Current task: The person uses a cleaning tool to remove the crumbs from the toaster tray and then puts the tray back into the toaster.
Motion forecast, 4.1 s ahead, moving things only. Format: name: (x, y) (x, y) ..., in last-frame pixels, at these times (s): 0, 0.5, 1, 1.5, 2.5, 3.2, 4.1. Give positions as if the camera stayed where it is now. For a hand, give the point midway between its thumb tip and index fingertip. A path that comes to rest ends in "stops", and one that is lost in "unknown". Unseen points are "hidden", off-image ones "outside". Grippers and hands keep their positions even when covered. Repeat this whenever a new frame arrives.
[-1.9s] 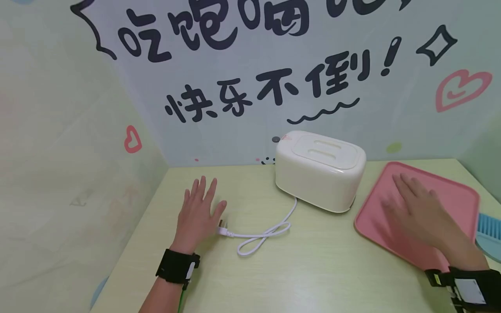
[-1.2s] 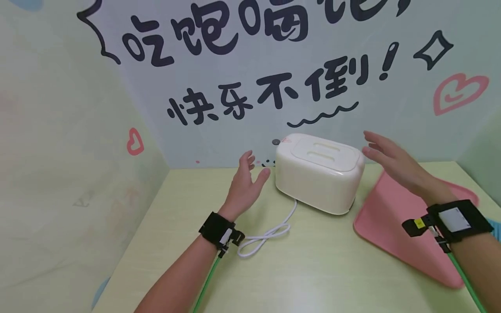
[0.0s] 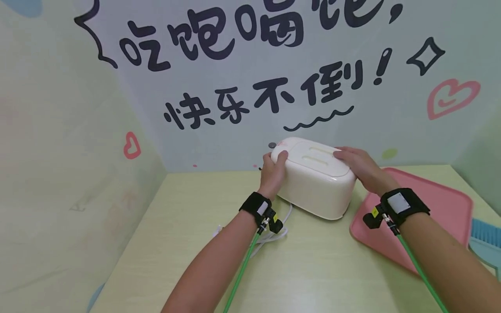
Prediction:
white toaster: (314, 178) (307, 181) (295, 185) (282, 191) (266, 193) stops
left hand: (276, 153) (269, 153) (261, 155) (256, 161) (249, 162) (249, 161) (243, 160)
right hand: (326, 150) (320, 156) (311, 163) (296, 175) (272, 179) stops

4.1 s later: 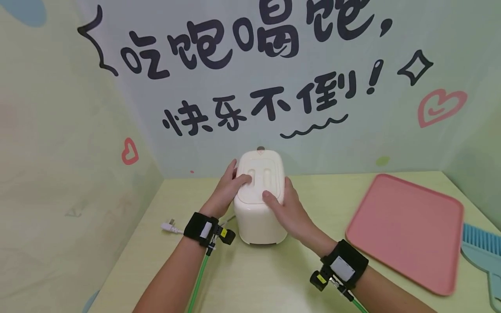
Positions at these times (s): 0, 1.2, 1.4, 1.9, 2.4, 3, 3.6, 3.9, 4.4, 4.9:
metal crumb tray with gray handle: hidden hidden hidden (258, 245) (257, 245) (258, 249) (262, 251) (261, 254) (261, 256) (261, 260)
left hand: (240, 166) (246, 180) stops
right hand: (267, 182) (282, 230) (276, 232) (270, 232) (270, 232) (269, 232) (270, 244) (262, 253) (261, 254) (260, 260)

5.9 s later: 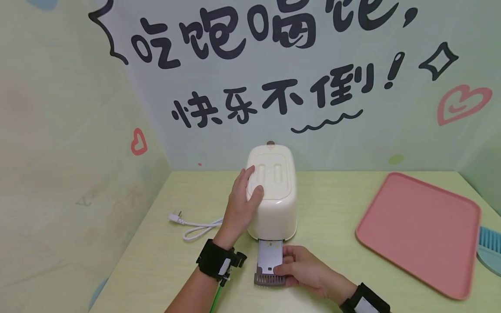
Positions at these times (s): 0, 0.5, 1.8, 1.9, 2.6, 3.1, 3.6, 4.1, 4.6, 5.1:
metal crumb tray with gray handle: (270, 261) (270, 265) (267, 275) (267, 276) (274, 279) (291, 281) (316, 262) (323, 225) (324, 212) (331, 207)
right hand: (269, 260) (269, 269) (265, 287) (266, 288) (275, 297) (291, 297) (311, 272) (317, 233) (317, 219) (322, 214)

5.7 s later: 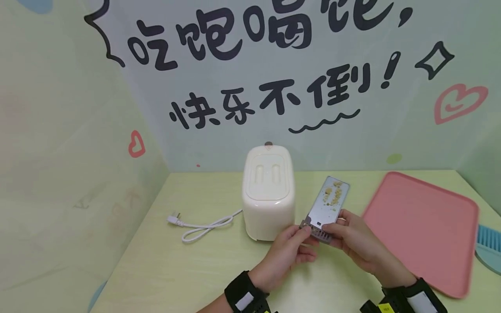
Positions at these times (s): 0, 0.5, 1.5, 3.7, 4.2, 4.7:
metal crumb tray with gray handle: (326, 208) (323, 211) (319, 215) (322, 215) (323, 220) (322, 223)
pink plastic tray: (420, 229) (420, 229) (420, 229) hidden (379, 242) (371, 239)

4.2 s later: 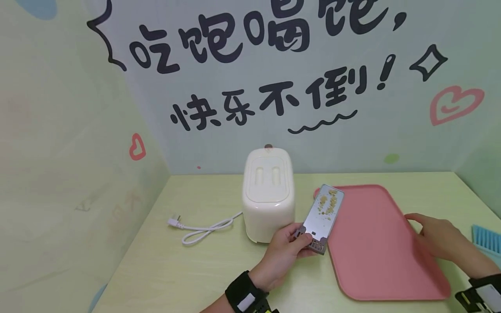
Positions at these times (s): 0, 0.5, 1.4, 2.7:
metal crumb tray with gray handle: (322, 217) (320, 220) (334, 216) (341, 223)
left hand: (308, 228) (305, 229) (318, 224) (316, 224)

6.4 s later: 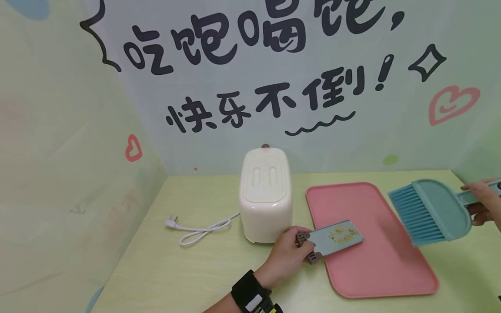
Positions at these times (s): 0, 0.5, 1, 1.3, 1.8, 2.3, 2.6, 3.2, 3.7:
metal crumb tray with gray handle: (331, 240) (324, 242) (316, 245) (313, 245) (320, 244) (317, 245) (318, 244) (320, 244) (311, 246)
blue hand brush: hidden (357, 219) (341, 227) (341, 229) (349, 224) (346, 230) (346, 225) (347, 226) (337, 227)

